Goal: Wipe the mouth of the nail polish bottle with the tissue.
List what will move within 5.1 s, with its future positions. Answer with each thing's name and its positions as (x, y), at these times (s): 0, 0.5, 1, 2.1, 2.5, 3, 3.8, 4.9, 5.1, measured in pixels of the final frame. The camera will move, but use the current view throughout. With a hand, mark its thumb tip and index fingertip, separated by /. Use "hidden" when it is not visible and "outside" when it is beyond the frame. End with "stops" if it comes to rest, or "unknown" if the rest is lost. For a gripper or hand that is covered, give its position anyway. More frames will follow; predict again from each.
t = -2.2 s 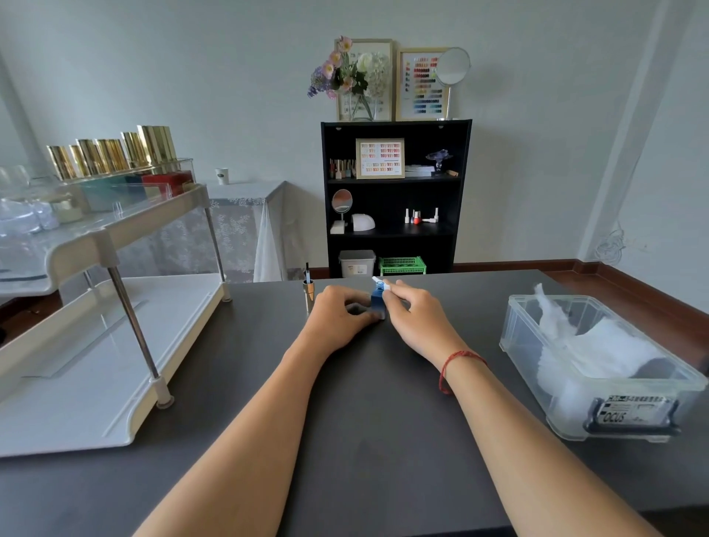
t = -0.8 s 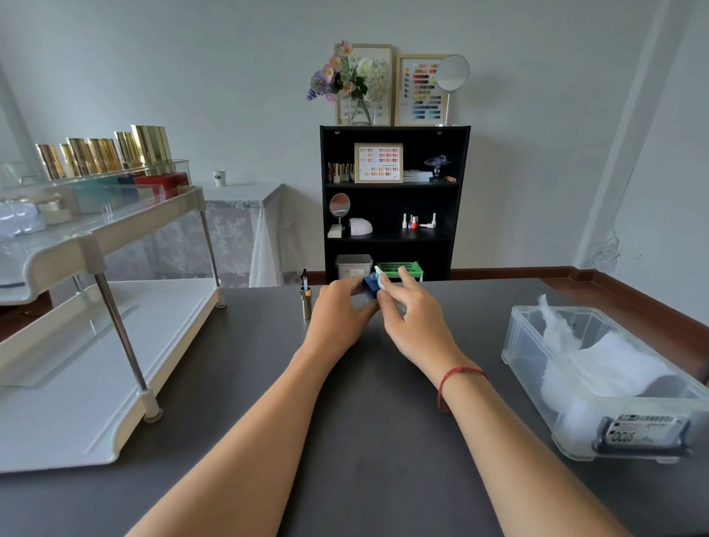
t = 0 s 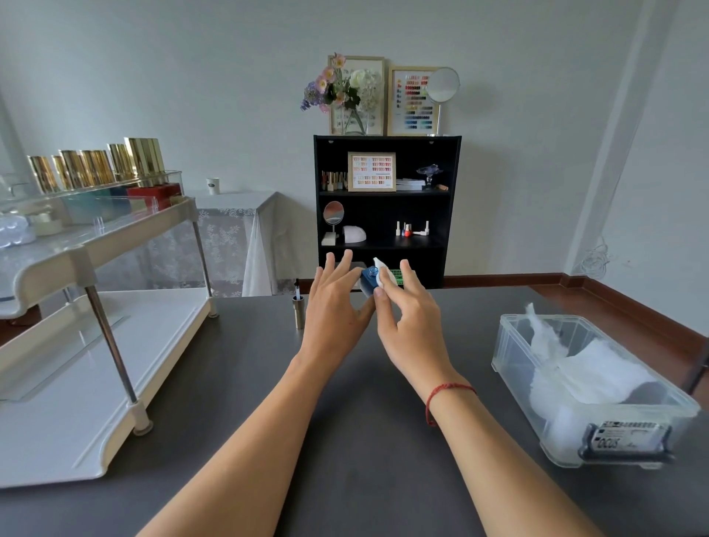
blue nail polish bottle: (368, 280) (365, 283) (366, 308) (366, 279) (371, 280) (361, 278) (368, 283) (369, 307) (370, 311)
small white tissue: (380, 270) (380, 276) (373, 295) (375, 263) (382, 265) (372, 271) (380, 274) (376, 297) (379, 302)
left hand: (375, 292)/(367, 268) (372, 297)/(366, 271) (373, 314)/(376, 313) (370, 286)/(366, 272) (374, 284)/(370, 273) (364, 287)/(360, 271) (377, 290)/(369, 271) (378, 313)/(376, 303) (377, 317)/(374, 312)
right hand: (378, 289)/(379, 267) (374, 291)/(374, 270) (375, 303)/(372, 293) (375, 276)/(375, 253) (383, 276)/(382, 254) (376, 284)/(371, 266) (379, 279)/(393, 255) (379, 299)/(381, 285) (377, 301)/(388, 296)

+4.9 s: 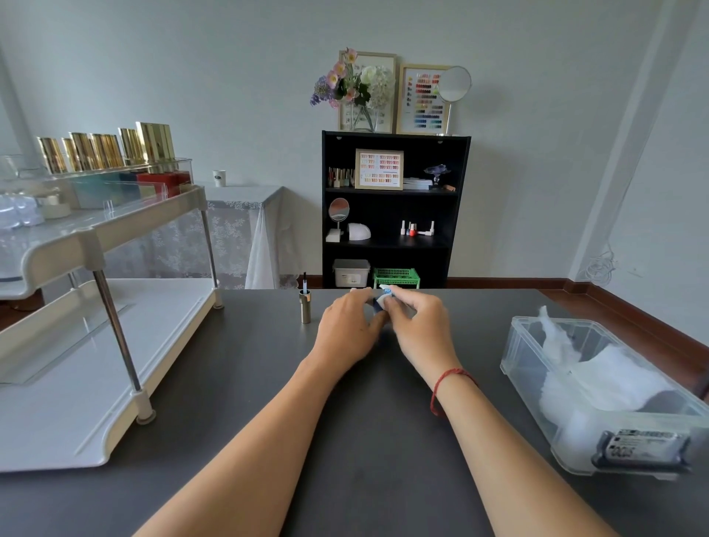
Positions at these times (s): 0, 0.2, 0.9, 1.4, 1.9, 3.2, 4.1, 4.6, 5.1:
blue nail polish bottle: (377, 304) (377, 309) (384, 315) (379, 313) (377, 314) (378, 292) (382, 307) (382, 318) (384, 318)
small white tissue: (384, 295) (387, 300) (390, 296) (384, 296) (383, 293) (390, 281) (390, 279) (390, 293) (394, 296)
left hand: (386, 311)/(384, 301) (385, 315)/(381, 310) (386, 315)/(385, 307) (387, 318)/(381, 305) (389, 315)/(379, 313) (392, 297)/(380, 289) (396, 309)/(391, 290) (394, 319)/(387, 306) (394, 319)/(389, 304)
right hand: (388, 297)/(390, 283) (386, 299)/(397, 294) (389, 298)/(389, 299) (388, 300)/(380, 299) (384, 301)/(383, 293) (383, 288)/(389, 278) (390, 289)/(394, 278) (387, 301)/(394, 291) (391, 299)/(399, 282)

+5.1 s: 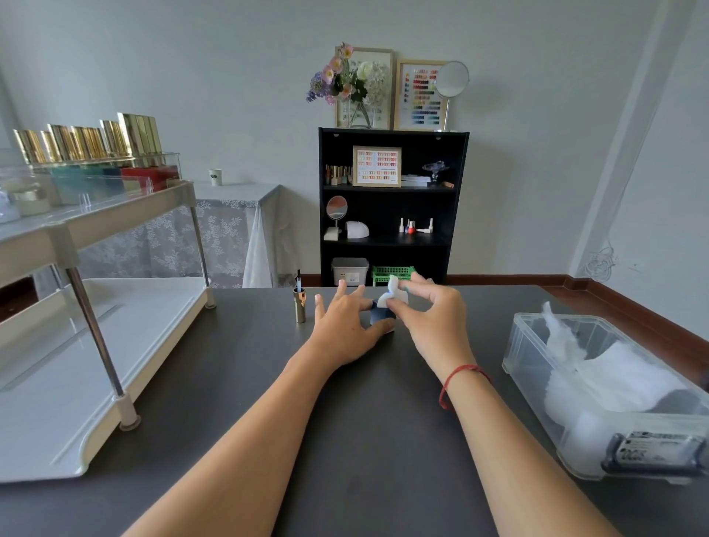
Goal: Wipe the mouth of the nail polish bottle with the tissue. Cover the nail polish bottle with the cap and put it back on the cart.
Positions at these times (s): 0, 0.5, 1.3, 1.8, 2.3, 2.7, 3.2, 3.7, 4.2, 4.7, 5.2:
gold cap with brush: (299, 307) (299, 307) (299, 307) (299, 307) (299, 307) (299, 307) (299, 307) (299, 307) (299, 307) (304, 302) (321, 274)
small white tissue: (391, 293) (392, 294) (386, 287) (378, 285) (383, 283) (430, 288) (427, 301) (430, 299) (433, 309) stops
left hand: (392, 317)/(386, 302) (390, 318)/(385, 302) (393, 318)/(389, 301) (393, 319)/(390, 303) (391, 319)/(391, 302) (393, 319)/(379, 302) (392, 328)/(375, 296) (387, 333)/(374, 318) (288, 284)/(250, 252) (313, 304)/(299, 299) (321, 272)/(329, 281)
right hand: (388, 296)/(396, 279) (386, 299)/(386, 295) (393, 289)/(395, 280) (384, 289)/(378, 285) (386, 289)/(378, 289) (434, 290)/(426, 296) (440, 302)/(428, 311) (435, 298)/(430, 281) (380, 325)/(382, 294) (372, 323)/(375, 300) (370, 323)/(370, 299)

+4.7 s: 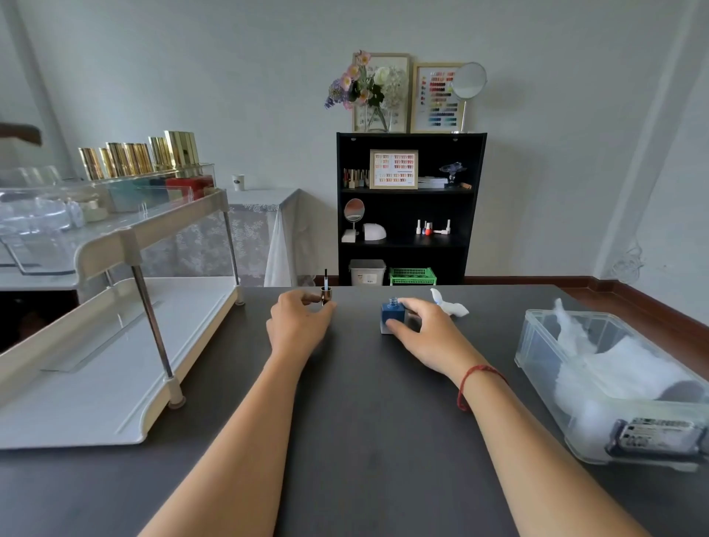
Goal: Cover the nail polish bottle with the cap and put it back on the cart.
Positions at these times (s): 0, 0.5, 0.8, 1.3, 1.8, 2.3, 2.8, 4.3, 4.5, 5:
blue nail polish bottle: (392, 318) (388, 317) (381, 317) (379, 317) stops
gold cap with brush: (326, 299) (342, 272) (344, 273) (340, 259) (359, 262) (363, 264) (361, 262) (369, 267) (371, 269) (376, 284)
left hand: (334, 300)/(321, 296) (342, 271)/(349, 279) (352, 266)/(345, 266) (347, 257)/(332, 243) (361, 264)/(354, 242) (366, 268)/(359, 244) (366, 262)/(359, 238) (375, 270)/(370, 245) (376, 272)/(371, 246) (379, 284)/(381, 256)
right hand: (389, 318)/(392, 297) (387, 318)/(387, 296) (384, 318)/(382, 297) (384, 318)/(384, 295) (376, 319)/(375, 299) stops

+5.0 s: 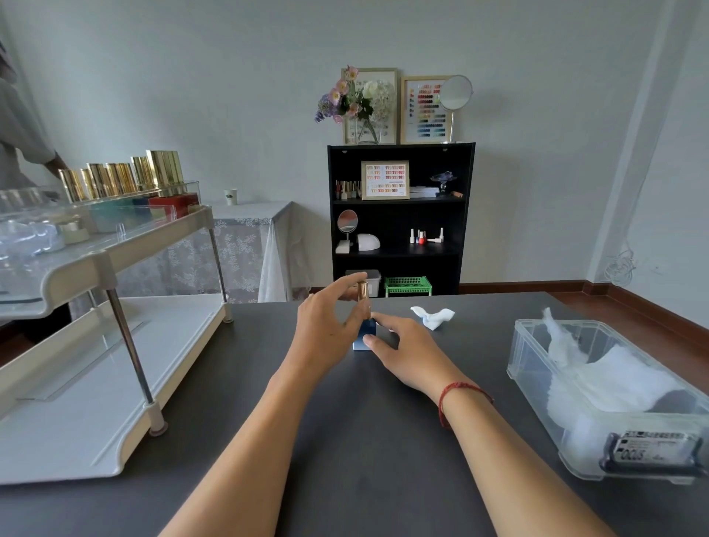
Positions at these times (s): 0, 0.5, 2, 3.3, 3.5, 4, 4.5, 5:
blue nail polish bottle: (364, 333) (366, 332) (367, 331) (368, 330) (369, 330) (370, 330) (363, 330) (334, 326)
gold cap with brush: (363, 298) (366, 297) (366, 297) (366, 298) (368, 297) (367, 298) (363, 299) (335, 297)
left hand: (367, 298)/(368, 270) (372, 305)/(367, 286) (363, 299)/(369, 296) (372, 302)/(361, 300) (373, 303)/(369, 300) (369, 308)/(373, 314) (362, 331)/(363, 308) (349, 328)/(334, 323)
right hand: (366, 332)/(367, 308) (367, 330)/(368, 303) (368, 327)/(361, 302) (368, 326)/(361, 306) (370, 326)/(363, 305) (371, 326)/(362, 313) (383, 340)/(385, 305) (374, 341)/(374, 324)

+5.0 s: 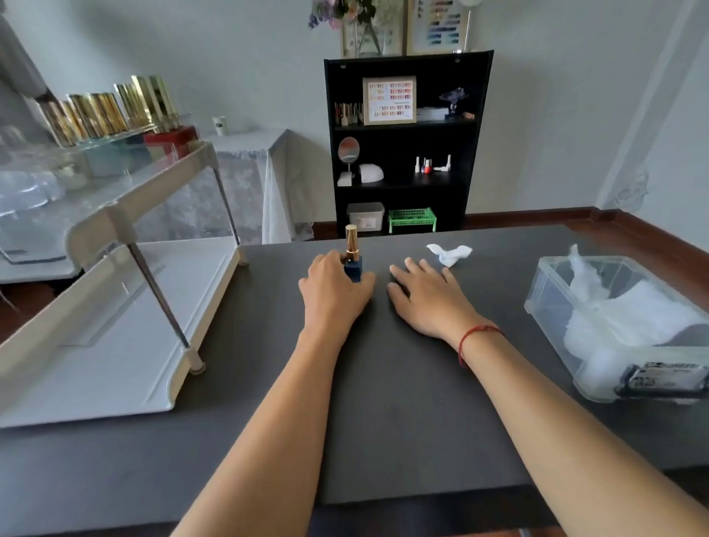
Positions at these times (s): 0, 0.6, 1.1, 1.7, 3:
blue nail polish bottle: (352, 268) (329, 183) outside (95, 79) (125, 120)
gold cap with brush: (352, 239) (321, 164) outside (88, 61) (119, 103)
left hand: (367, 270)/(352, 265) (339, 177)/(333, 191) outside (111, 87)/(90, 88) (114, 116)/(120, 109)
right hand: (392, 281)/(391, 265) (385, 234)/(398, 221) (162, 74)/(197, 88) (107, 119)/(155, 101) (104, 126)/(160, 103)

